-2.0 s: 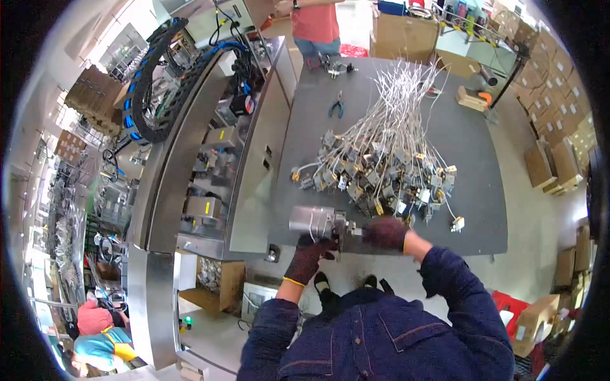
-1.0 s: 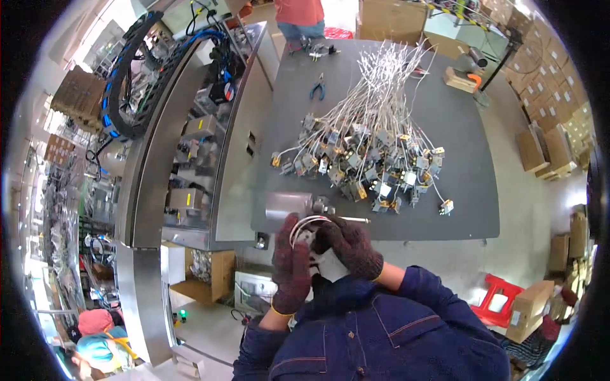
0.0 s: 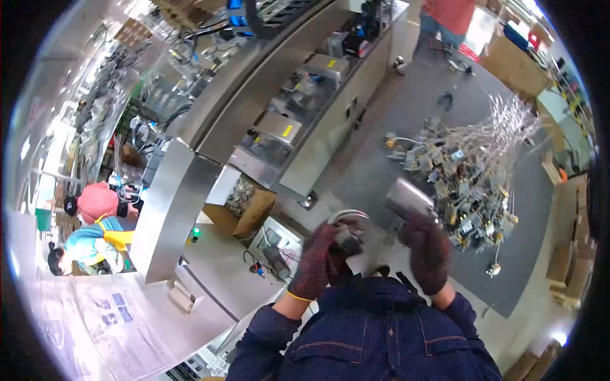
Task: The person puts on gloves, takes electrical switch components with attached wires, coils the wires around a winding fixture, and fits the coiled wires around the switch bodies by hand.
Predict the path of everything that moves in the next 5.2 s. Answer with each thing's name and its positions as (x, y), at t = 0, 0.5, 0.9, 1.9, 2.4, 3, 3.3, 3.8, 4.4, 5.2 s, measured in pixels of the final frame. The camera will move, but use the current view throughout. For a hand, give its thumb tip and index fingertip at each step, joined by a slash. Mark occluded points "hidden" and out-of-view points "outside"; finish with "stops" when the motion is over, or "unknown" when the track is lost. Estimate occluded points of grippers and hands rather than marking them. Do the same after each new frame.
switch with long wire: hidden hidden hidden (468, 211) (366, 292) (282, 297) (271, 290) (369, 251) (365, 227) (442, 273)
left hand: (338, 239)/(344, 224) (214, 217)/(208, 214) (222, 222)/(211, 218) (421, 197)/(435, 172) (339, 286)/(345, 276) (261, 295)/(270, 290) (270, 297)/(275, 293) (369, 260)/(375, 248) (380, 236)/(376, 219) (450, 276)/(457, 250)
right hand: (416, 232)/(412, 222) (406, 194)/(403, 181) (418, 185)/(418, 170) (461, 209)/(463, 198) (495, 204)/(479, 206) (400, 253)/(387, 264) (426, 252)/(429, 245) (436, 258)/(432, 249) (426, 275)/(426, 263) (435, 274)/(433, 261)

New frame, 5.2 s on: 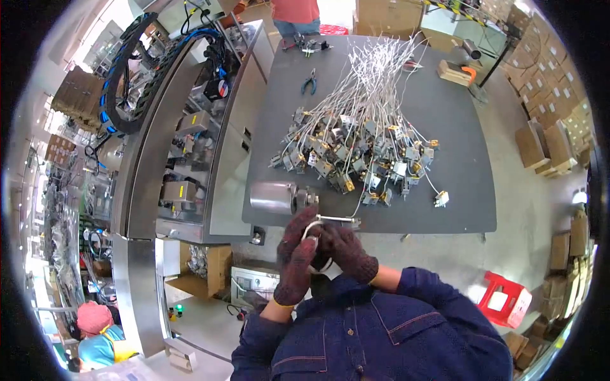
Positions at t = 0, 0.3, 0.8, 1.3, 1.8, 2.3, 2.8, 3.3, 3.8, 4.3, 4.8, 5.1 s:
switch with long wire: (317, 240) (321, 247) (287, 254) (175, 267) hidden hidden hidden hidden hidden hidden hidden hidden
switch with long wire: (352, 225) (352, 225) (352, 225) hidden hidden hidden (346, 224) (366, 199) (311, 254) (264, 307) (253, 337) (267, 322)
left hand: (311, 240)/(310, 213) (303, 243)/(310, 232) (275, 254)/(283, 243) (179, 271)/(175, 270) (184, 284)/(178, 285) (259, 262)/(247, 250) (308, 270)/(305, 257) (329, 266)/(329, 250) (319, 262)/(319, 243) (280, 313)/(276, 303) (256, 342)/(256, 338) (272, 326)/(269, 323)
right hand: (322, 244)/(312, 233) (329, 232)/(325, 223) (302, 244)/(297, 230) (218, 236)/(216, 231) (382, 188)/(393, 184) (367, 207)/(375, 196) (354, 212)/(363, 202) (360, 213)/(363, 212) (328, 210)/(322, 214) (266, 211)/(266, 220) (308, 230)/(306, 218) (331, 221)/(333, 210)

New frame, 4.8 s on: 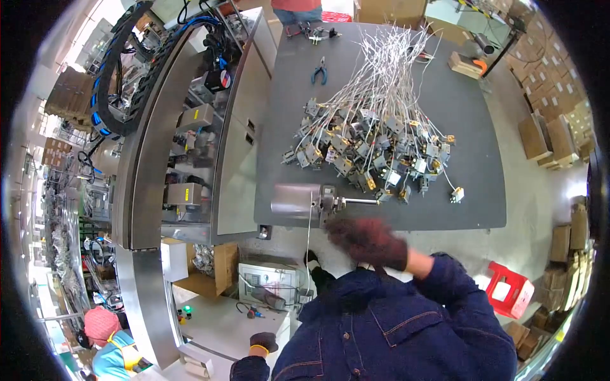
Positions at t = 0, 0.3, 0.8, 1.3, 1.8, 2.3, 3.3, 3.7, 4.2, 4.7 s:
switch with long wire: (269, 339) (284, 323) (315, 222) (275, 242) (302, 258) (302, 259) (289, 258) (281, 264) (252, 270) (179, 273)
left hand: (273, 344)/(273, 340) (289, 328)/(286, 324) (319, 233)/(321, 223) (289, 241)/(287, 233) (309, 269)/(305, 249) (306, 265)/(294, 243) (289, 271)/(285, 247) (263, 274)/(270, 254) (249, 277)/(247, 262) (191, 270)/(180, 269)
right hand: (339, 239)/(335, 225) (359, 226)/(360, 214) (360, 197)/(365, 190) (350, 253)/(346, 239) (323, 258)/(315, 250) (312, 245)/(307, 237) (302, 242)/(298, 232) (293, 249)/(285, 237) (267, 201)/(261, 191) (266, 195)/(262, 189)

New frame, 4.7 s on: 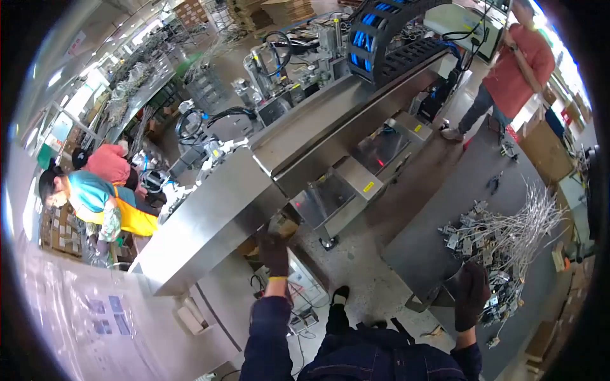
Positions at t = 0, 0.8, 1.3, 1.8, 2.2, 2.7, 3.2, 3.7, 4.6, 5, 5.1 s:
metal winding drum with hand crank: (452, 288) (452, 288) (452, 288) (452, 288) (452, 288) (452, 288) (455, 284) (434, 274) (463, 285) stops
switch with long wire: hidden hidden (494, 255) (502, 313) (424, 346) (324, 356) (326, 338) (442, 303) (447, 325) (437, 329) (438, 330)
left hand: (283, 238)/(273, 227) (369, 299)/(371, 279) (436, 299)/(447, 281) (485, 321)/(488, 300) (413, 346)/(418, 333) (290, 345)/(293, 338) (330, 344)/(326, 338) (441, 308)/(452, 298) (460, 328)/(465, 311) (430, 330)/(436, 312) (437, 336)/(441, 316)
right hand: (471, 273)/(472, 266) (486, 261)/(496, 253) (483, 263)/(489, 255) (493, 324)/(515, 301) (473, 322)/(465, 317) (453, 319)/(434, 323) (475, 323)/(475, 317) (470, 303)/(471, 298) (438, 328)/(443, 314) (456, 322)/(455, 308) (452, 322)/(452, 308)

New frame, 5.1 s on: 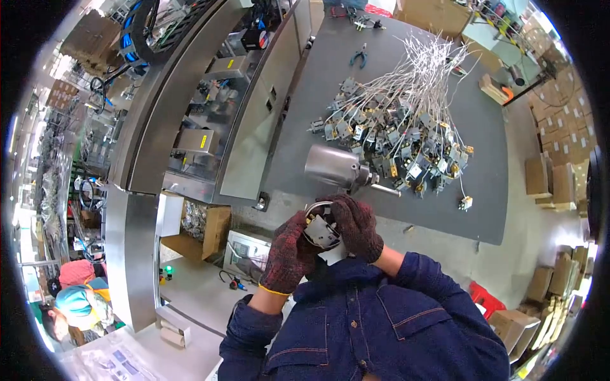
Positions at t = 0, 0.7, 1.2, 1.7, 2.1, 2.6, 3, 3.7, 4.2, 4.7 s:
switch with long wire: (322, 230) (289, 235) (291, 236) (257, 229) hidden hidden hidden hidden hidden hidden
switch with long wire: hidden hidden hidden hidden hidden (318, 130) (278, 181) (293, 295) (242, 301) (293, 276)
left hand: (321, 237)/(314, 213) (286, 235)/(289, 219) (292, 242)/(294, 226) (253, 231)/(256, 223) (166, 246)/(164, 246) (207, 225)/(194, 217) (263, 172)/(277, 161) (284, 297)/(282, 289) (247, 308)/(247, 304) (297, 284)/(293, 278)
right hand: (335, 213)/(327, 198) (311, 228)/(307, 209) (307, 244)/(298, 230) (272, 236)/(265, 224) (283, 181)/(277, 168) (324, 130)/(328, 124) (297, 184)/(287, 160) (335, 190)/(324, 200) (344, 238)/(335, 226) (400, 171)/(400, 166)

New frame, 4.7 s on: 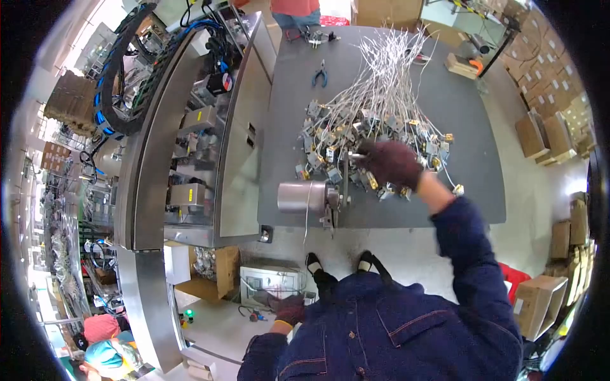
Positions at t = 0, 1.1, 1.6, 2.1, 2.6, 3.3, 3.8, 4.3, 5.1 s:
switch with long wire: (300, 301) (316, 273) (311, 242) (328, 255) (312, 254) (280, 272) hidden hidden hidden
left hand: (305, 308)/(301, 302) (322, 278)/(320, 262) (303, 247)/(306, 231) (328, 272)/(313, 243) (311, 258)/(307, 238) (281, 276)/(279, 261) (197, 290)/(191, 289) (233, 268)/(221, 261) (342, 275)/(334, 250)
right hand: (369, 186)/(370, 180) (325, 257)/(313, 243) (328, 242)/(322, 229) (340, 257)/(337, 234) (334, 246)/(331, 228) (292, 277)/(284, 267) (249, 250)/(241, 238) (346, 152)/(353, 136) (331, 266)/(316, 246)

